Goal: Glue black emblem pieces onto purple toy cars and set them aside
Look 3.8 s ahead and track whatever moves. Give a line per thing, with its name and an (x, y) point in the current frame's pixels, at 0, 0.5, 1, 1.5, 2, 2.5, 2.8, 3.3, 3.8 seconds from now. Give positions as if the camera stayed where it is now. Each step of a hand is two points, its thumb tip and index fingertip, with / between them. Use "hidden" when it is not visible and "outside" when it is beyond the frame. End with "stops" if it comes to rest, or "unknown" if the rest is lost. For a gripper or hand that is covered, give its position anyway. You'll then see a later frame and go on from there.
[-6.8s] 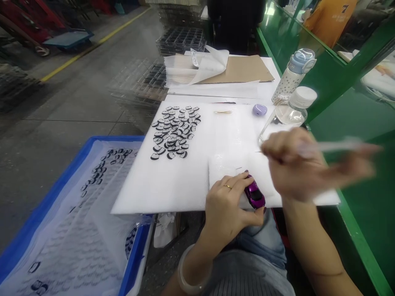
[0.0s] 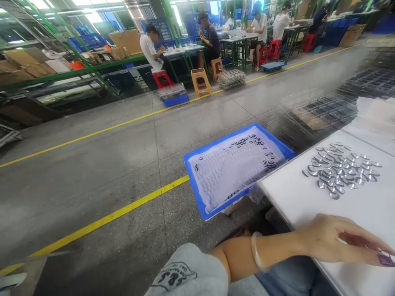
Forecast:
left hand: (386, 263)/outside outside outside outside outside outside outside outside outside

